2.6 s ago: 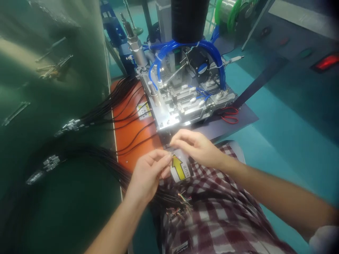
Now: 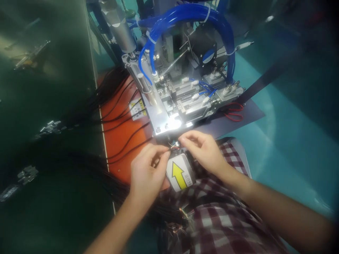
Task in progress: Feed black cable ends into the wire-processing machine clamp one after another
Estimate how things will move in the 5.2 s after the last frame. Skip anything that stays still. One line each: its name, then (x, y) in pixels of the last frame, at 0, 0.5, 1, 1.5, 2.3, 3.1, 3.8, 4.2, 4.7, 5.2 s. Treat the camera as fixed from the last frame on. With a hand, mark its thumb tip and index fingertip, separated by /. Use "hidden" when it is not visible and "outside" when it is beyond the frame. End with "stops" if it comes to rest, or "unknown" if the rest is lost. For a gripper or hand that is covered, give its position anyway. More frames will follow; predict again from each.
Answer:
left hand: (167, 154)/(169, 154) (163, 154)/(167, 150) (161, 156)/(167, 153) (158, 154)/(165, 151) (159, 154)/(166, 151) stops

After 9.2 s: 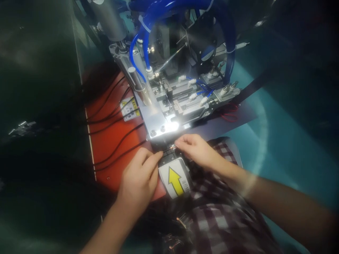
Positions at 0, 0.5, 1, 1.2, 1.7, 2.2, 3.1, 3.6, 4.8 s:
left hand: (156, 160)/(163, 154) (155, 161)/(162, 154) (147, 160)/(157, 157) stops
right hand: (174, 142)/(180, 151) (176, 143)/(178, 148) (176, 143)/(179, 150) (177, 143)/(180, 150) (177, 142)/(180, 149) (179, 143)/(179, 148) (176, 141)/(179, 150) (176, 143)/(178, 148) (174, 149)/(176, 147)

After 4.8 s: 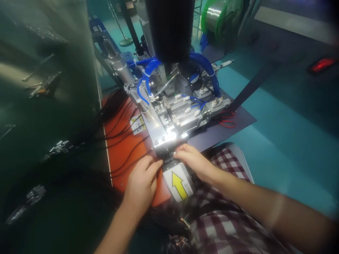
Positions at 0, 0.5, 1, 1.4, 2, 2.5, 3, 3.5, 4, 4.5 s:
black cable with stripped end: (165, 160) (163, 162) (155, 170) (156, 168) (155, 168) (156, 168) (153, 169) (144, 156) stops
black cable with stripped end: hidden hidden hidden hidden hidden hidden hidden hidden (150, 196) (158, 194)
left hand: (154, 167)/(161, 163) (151, 168)/(162, 163) (139, 180)/(150, 171) (134, 180)/(151, 170) (137, 178)/(146, 173) (137, 179)/(147, 173) (137, 176)/(147, 174) (136, 159)/(142, 158) (138, 158)/(144, 157) (138, 158)/(144, 155)
right hand: (176, 155)/(177, 154) (177, 153)/(179, 156) (177, 153)/(180, 157) (177, 151)/(181, 158) (187, 154)/(185, 151) (179, 150)/(183, 155) (203, 163)/(207, 170) (205, 183)/(212, 191) (201, 208)/(207, 213) (185, 206)/(187, 213)

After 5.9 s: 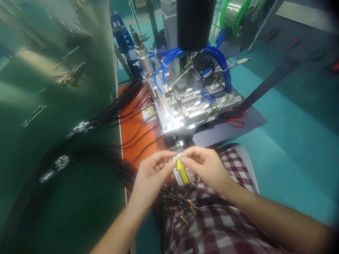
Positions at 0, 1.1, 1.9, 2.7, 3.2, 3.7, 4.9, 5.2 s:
black cable with stripped end: (171, 160) (172, 159) (172, 158) (172, 159) (173, 159) (177, 164) (169, 155) (171, 151)
left hand: (177, 162)/(176, 157) (177, 159)/(175, 161) (175, 157)/(174, 163) (174, 158)/(173, 163) (175, 159)/(174, 163) (181, 168)/(179, 169) (175, 157)/(168, 163) (173, 151)/(170, 153)
right hand: (180, 159)/(181, 162) (178, 156)/(180, 161) (182, 160)/(180, 161) (183, 165)/(176, 159) (182, 162)/(179, 164) (183, 160)/(185, 166) (175, 155)/(176, 158) (175, 151)/(179, 158)

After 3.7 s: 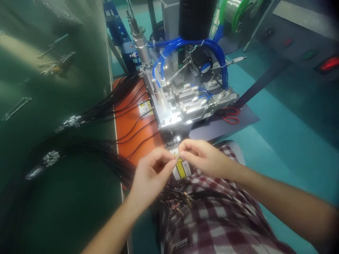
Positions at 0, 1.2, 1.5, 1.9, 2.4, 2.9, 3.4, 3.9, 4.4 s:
black cable with stripped end: (174, 158) (167, 149) (169, 144) (171, 144) (165, 145) (168, 144) (172, 144) (172, 140) (172, 141)
left hand: (179, 162)/(176, 163) (173, 150)/(166, 156) (171, 145)/(168, 147) (174, 143)/(171, 147) (166, 143)/(164, 151) (173, 145)/(168, 150) (173, 149)/(170, 146) (167, 145)/(168, 145) (167, 146)/(169, 145)
right hand: (180, 153)/(183, 160) (172, 149)/(174, 152) (173, 145)/(176, 151) (177, 143)/(177, 148) (169, 146)/(171, 152) (173, 143)/(172, 146) (178, 139)/(180, 142) (179, 139)/(180, 141) (182, 136)/(181, 138)

